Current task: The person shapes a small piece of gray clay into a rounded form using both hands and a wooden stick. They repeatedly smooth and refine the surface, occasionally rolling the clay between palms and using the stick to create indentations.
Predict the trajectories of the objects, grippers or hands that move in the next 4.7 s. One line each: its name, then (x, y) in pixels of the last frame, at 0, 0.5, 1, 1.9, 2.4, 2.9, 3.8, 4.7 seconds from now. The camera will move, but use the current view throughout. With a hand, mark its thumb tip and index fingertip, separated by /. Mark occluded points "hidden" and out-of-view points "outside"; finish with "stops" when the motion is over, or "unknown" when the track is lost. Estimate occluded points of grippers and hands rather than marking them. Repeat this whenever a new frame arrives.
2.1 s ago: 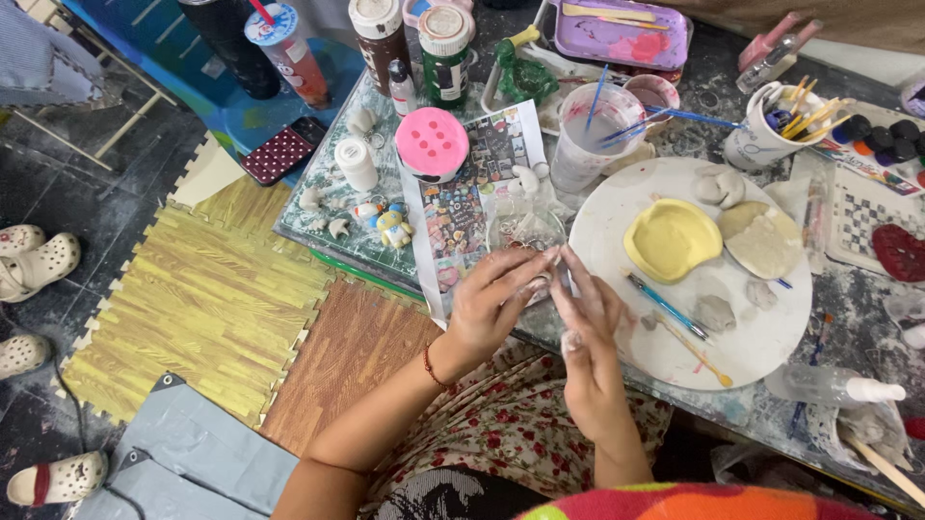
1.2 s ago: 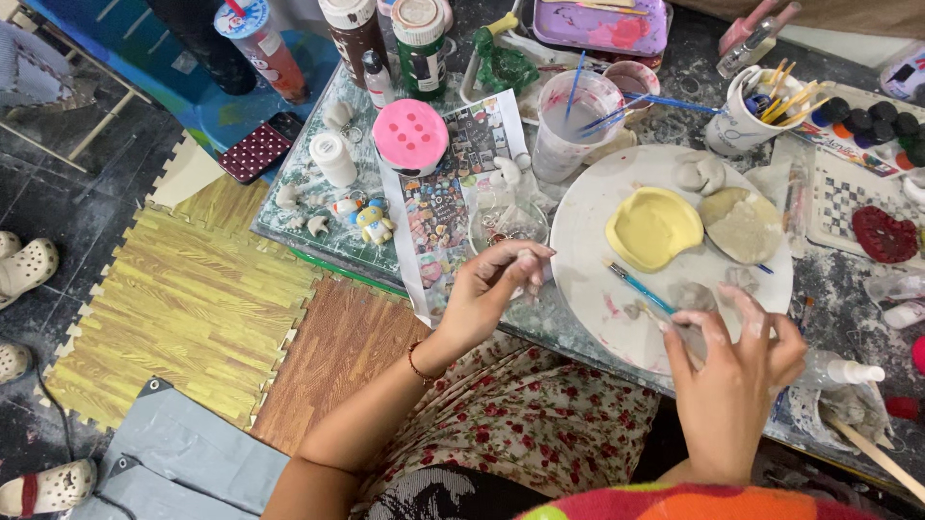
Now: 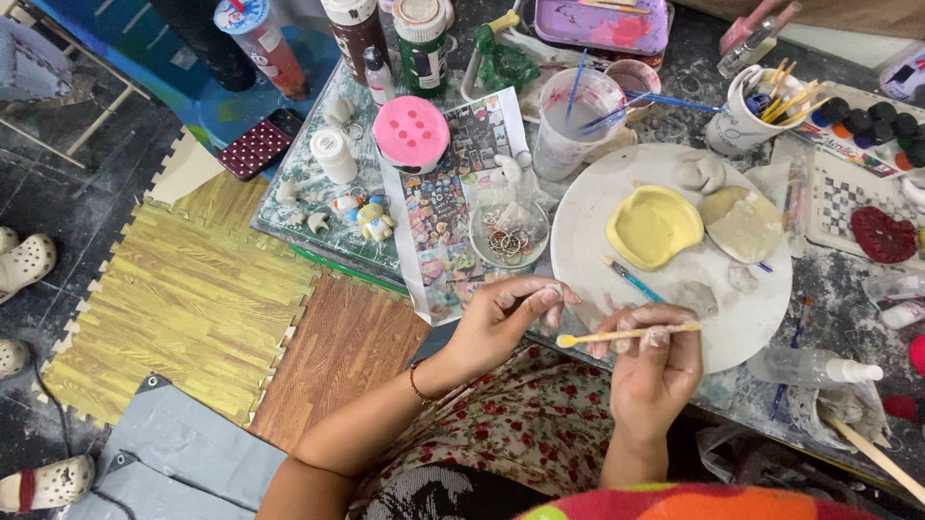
wooden sculpting stick with yellow tip: (629, 334) (638, 334) (637, 332) (682, 341) (677, 344) (672, 340) (688, 367) (726, 347)
small gray clay piece: (551, 296) (561, 306) (570, 309) (580, 312) (582, 311) (592, 323) (625, 323) (605, 288)
left hand: (553, 295)/(574, 298) (549, 306)/(584, 300) (555, 311)/(567, 307) (564, 310)/(577, 307) (566, 312)/(577, 305) (574, 318)/(584, 314) (606, 333)/(618, 319) (591, 301)/(597, 270)
right hand: (653, 325)/(641, 322) (641, 337)/(652, 326) (632, 337)/(650, 329) (672, 344)/(686, 331) (663, 343)/(682, 335) (664, 341)/(677, 334) (655, 370)/(668, 363) (727, 313)/(748, 313)

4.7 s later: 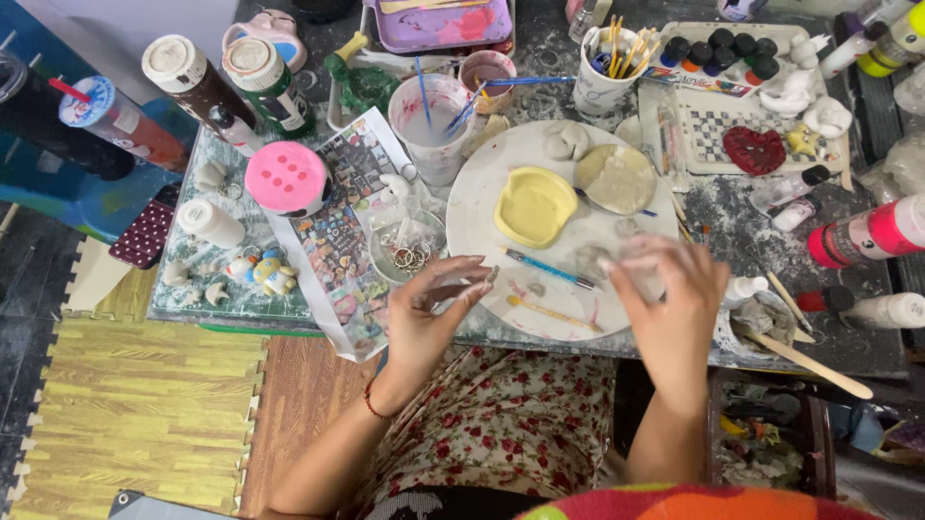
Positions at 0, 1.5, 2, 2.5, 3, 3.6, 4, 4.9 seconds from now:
rounded gray clay figure: (565, 142) (574, 182) (575, 196) (576, 223) (644, 206) (660, 239) (658, 252) (653, 246)
left hand: (483, 291)/(479, 260) (543, 203)/(568, 169) (546, 223)/(576, 185) (574, 235)/(554, 167) (662, 222)/(669, 146) (654, 242)/(676, 181) (652, 250)/(678, 197) (649, 248)/(678, 205)
right hand: (608, 264)/(625, 259) (558, 223)/(586, 137) (558, 237)/(590, 146) (563, 261)/(596, 175) (709, 265)/(739, 148) (664, 254)/(695, 236) (658, 266)/(692, 251) (663, 258)/(688, 243)

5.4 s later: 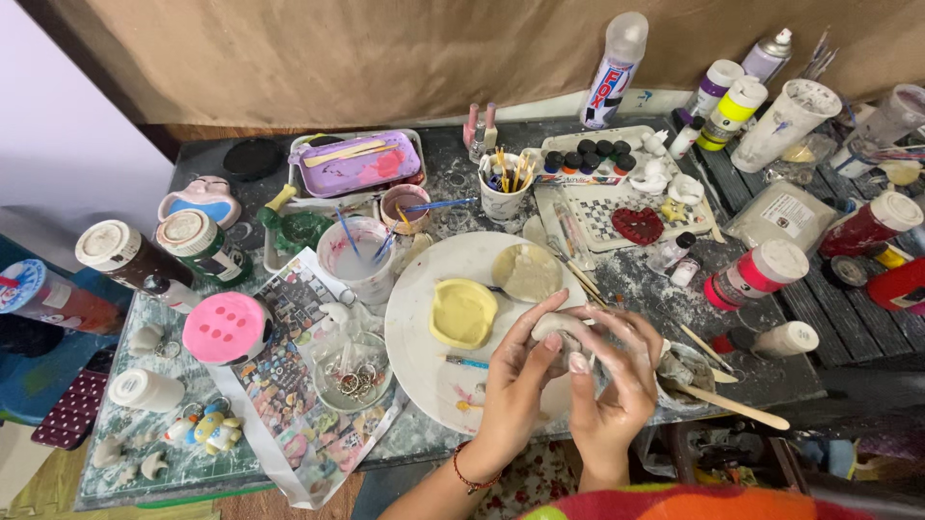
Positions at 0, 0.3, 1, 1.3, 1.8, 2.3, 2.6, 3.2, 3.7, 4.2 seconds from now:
wooden sculpting stick with yellow tip: (471, 406) (471, 406) (471, 406) (471, 406) (471, 406) (471, 406) (506, 381) (570, 386) (559, 361) (588, 370)
rounded gray clay figure: (562, 334) (564, 338) (568, 347) (566, 352) (541, 333) (506, 303) (462, 300) (508, 348) (532, 366) (533, 369)
left hand: (557, 342)/(562, 298) (559, 342)/(564, 300) (563, 348)/(575, 304) (581, 369)/(584, 309) (557, 352)/(548, 289) (486, 303)/(492, 257) (421, 287)/(451, 251) (471, 300)/(535, 328) (517, 326)/(561, 350) (520, 329)/(562, 352)
right hand: (572, 353)/(577, 327) (586, 349)/(599, 329) (600, 333)/(594, 331) (591, 347)/(600, 344) (616, 382)/(609, 369) (528, 421)/(528, 403) (566, 416)/(568, 399) (640, 405)/(638, 399) (638, 389)/(628, 384) (651, 390)/(649, 386)

